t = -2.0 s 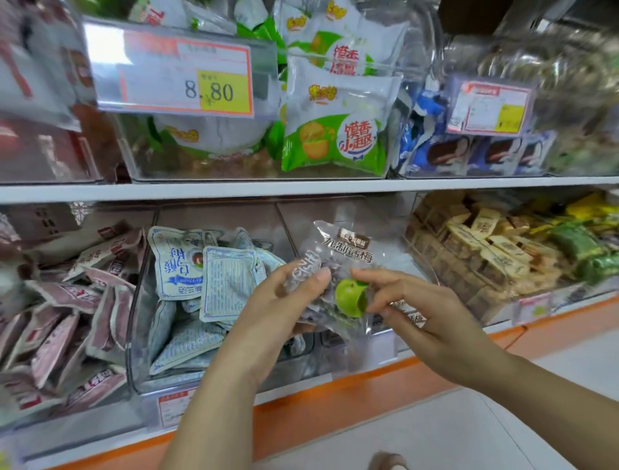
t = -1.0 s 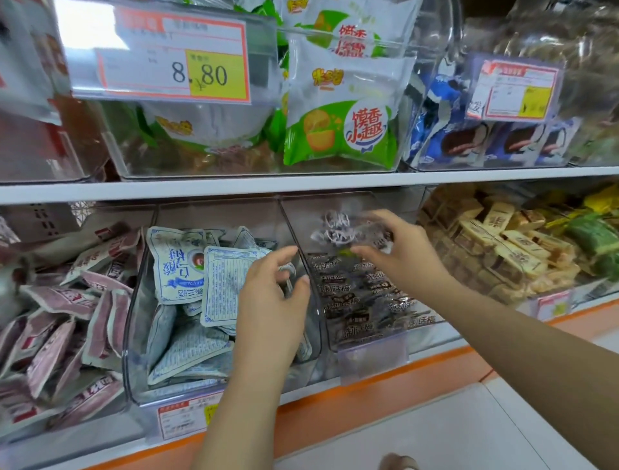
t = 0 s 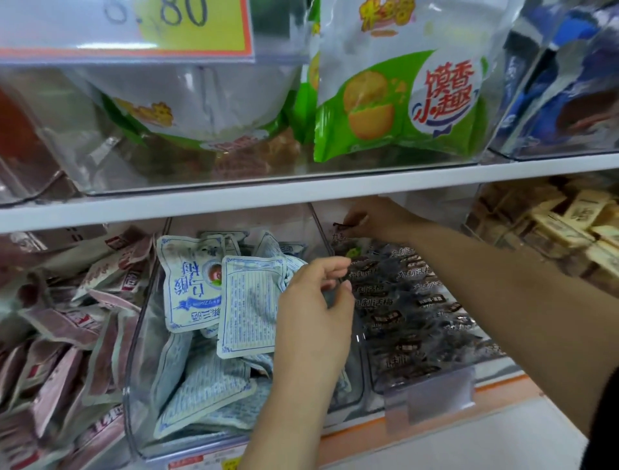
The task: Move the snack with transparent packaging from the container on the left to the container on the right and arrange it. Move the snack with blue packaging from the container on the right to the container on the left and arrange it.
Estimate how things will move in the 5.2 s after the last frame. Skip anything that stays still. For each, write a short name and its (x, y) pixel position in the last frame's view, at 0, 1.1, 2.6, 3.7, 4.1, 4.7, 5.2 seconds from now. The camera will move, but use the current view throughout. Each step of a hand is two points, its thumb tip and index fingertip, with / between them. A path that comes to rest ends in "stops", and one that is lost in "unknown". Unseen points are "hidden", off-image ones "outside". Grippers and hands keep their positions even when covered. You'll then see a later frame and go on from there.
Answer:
clear plum snack packet: (350, 237) (342, 226) stops
bunch of blue plum packets: (251, 305) (251, 305) (251, 305) (257, 328) (236, 419) (2, 359) outside
left hand: (349, 279)/(363, 265) (406, 319)/(361, 244) outside/(312, 421) (119, 468)/(129, 429) outside/(203, 439) outside outside
right hand: (343, 234)/(344, 223) (393, 258)/(388, 230) (393, 384)/(375, 384) (315, 342)/(293, 359) (265, 374)/(250, 410) (197, 333)/(193, 281) (176, 310)/(180, 333)

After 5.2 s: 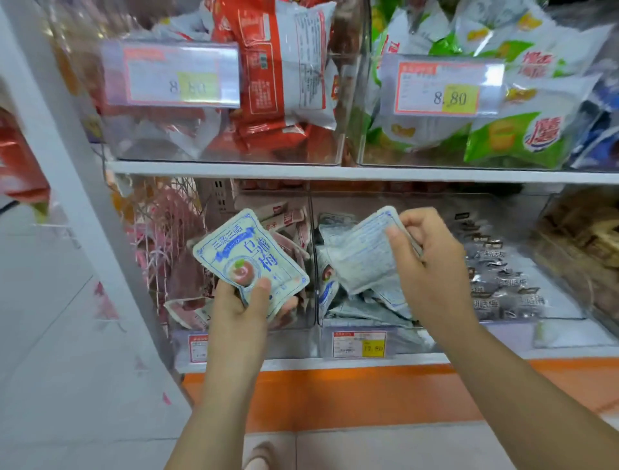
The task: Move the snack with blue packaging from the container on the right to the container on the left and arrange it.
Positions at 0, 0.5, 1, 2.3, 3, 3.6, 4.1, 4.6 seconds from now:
bunch of blue plum packets: (251, 262) (332, 290) (380, 297) (265, 241) (265, 251) (264, 241) (259, 246) (263, 239)
blue plum packet: hidden hidden hidden hidden (330, 281) (330, 281) (343, 269) (334, 216)
left hand: (263, 276)/(261, 258) (337, 310)/(341, 282) (417, 329)/(395, 273) (282, 245)/(265, 231) (280, 254)/(263, 239) (282, 243)/(262, 228) (277, 246)/(255, 231) (281, 240)/(263, 229)
right hand: (389, 224)/(392, 234) (376, 271)/(388, 283) (413, 259)/(417, 265) (371, 209)/(351, 197) (393, 287)/(396, 296) (380, 225)/(375, 218) (353, 266)/(341, 264) (358, 263)/(353, 254)

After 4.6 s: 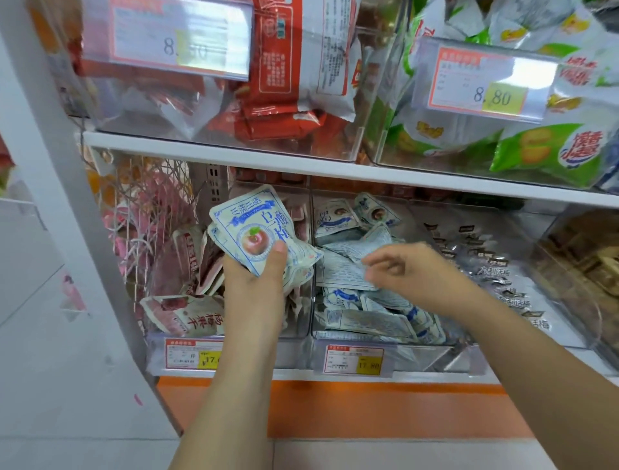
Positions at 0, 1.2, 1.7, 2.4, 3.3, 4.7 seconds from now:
bunch of blue plum packets: (259, 237) (252, 237) (259, 243) (397, 299) (406, 297) (282, 247)
left hand: (279, 240)/(259, 226) (273, 241)/(251, 222) (272, 245)/(249, 227) (388, 312)/(382, 273) (392, 288)/(361, 262) (285, 239)/(261, 224)
right hand: (361, 272)/(354, 261) (371, 237)/(365, 220) (396, 254)/(397, 274) (419, 275)/(424, 297) (381, 301)/(388, 245) (365, 301)/(329, 310)

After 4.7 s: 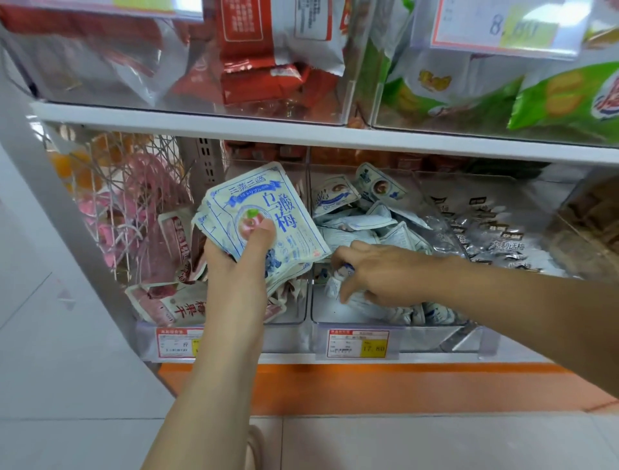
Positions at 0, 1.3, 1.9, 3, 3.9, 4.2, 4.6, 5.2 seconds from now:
bunch of blue plum packets: (263, 228) (359, 312) stops
bunch of blue plum packets: hidden hidden (409, 244) (409, 244) (377, 272) (417, 248) (338, 252) (423, 261)
left hand: (273, 219)/(249, 204) (386, 320)/(372, 255) (318, 281)/(338, 276) (350, 282)/(343, 293) (335, 279)/(359, 261) (352, 284)/(364, 243) (346, 258)/(359, 239) (405, 292)/(411, 257)
right hand: (367, 282)/(329, 292) (391, 303)/(371, 275) (380, 311)/(360, 288) (376, 281)/(374, 276) (392, 259)/(409, 273) (438, 234)/(437, 248) (403, 236)/(391, 221) (442, 247)/(448, 223)

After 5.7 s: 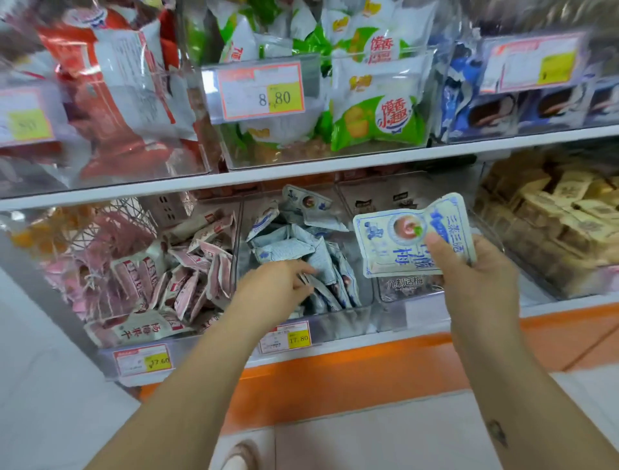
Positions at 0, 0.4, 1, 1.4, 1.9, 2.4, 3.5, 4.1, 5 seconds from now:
bunch of blue plum packets: (413, 237) (430, 219) (419, 227) (383, 279) (372, 318) (378, 304) (415, 254) (392, 325) (372, 329)
left hand: (311, 282)/(315, 267) (356, 286)/(336, 294) (315, 271)/(319, 245) (311, 247)/(319, 249) (360, 271)/(368, 271) (372, 265)/(366, 277) (325, 294)/(324, 291) (349, 259)/(326, 263) (323, 270)/(344, 286)
right hand: (431, 230)/(429, 238) (447, 212)/(441, 219) (433, 216)/(431, 220) (389, 264)/(393, 268) (368, 297)/(381, 303) (369, 276)/(379, 276) (436, 223)/(428, 229) (376, 283)/(383, 290) (364, 281)/(365, 286)

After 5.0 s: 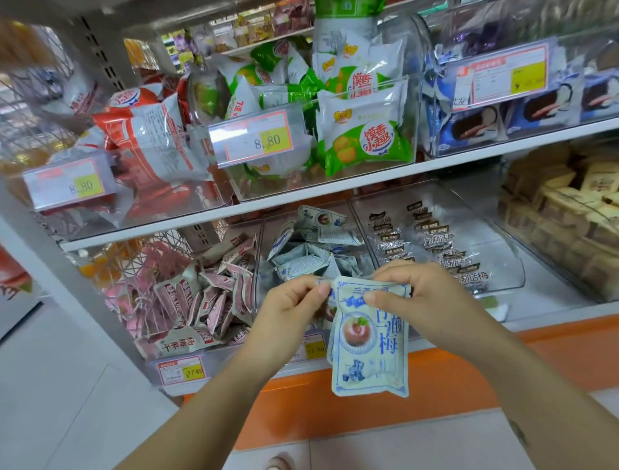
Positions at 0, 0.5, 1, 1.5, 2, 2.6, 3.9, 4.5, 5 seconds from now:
bunch of blue plum packets: (370, 336) (440, 240) (428, 250) (425, 253) (424, 245) (343, 279) (333, 287) (332, 298) (337, 297)
left hand: (326, 284)/(344, 298) (327, 265)/(337, 260) (363, 315)/(371, 286) (347, 296)/(368, 292) (338, 265)/(346, 249) (318, 250)/(313, 246) (310, 281)/(326, 270) (308, 293)/(302, 288) (321, 295)/(321, 283)
right hand: (362, 292)/(361, 297) (464, 211)/(460, 211) (445, 221)/(442, 220) (445, 224)/(439, 223) (443, 216)/(435, 216) (343, 260)/(341, 258) (341, 293)/(348, 275) (332, 281)/(341, 265) (328, 282)/(336, 268)

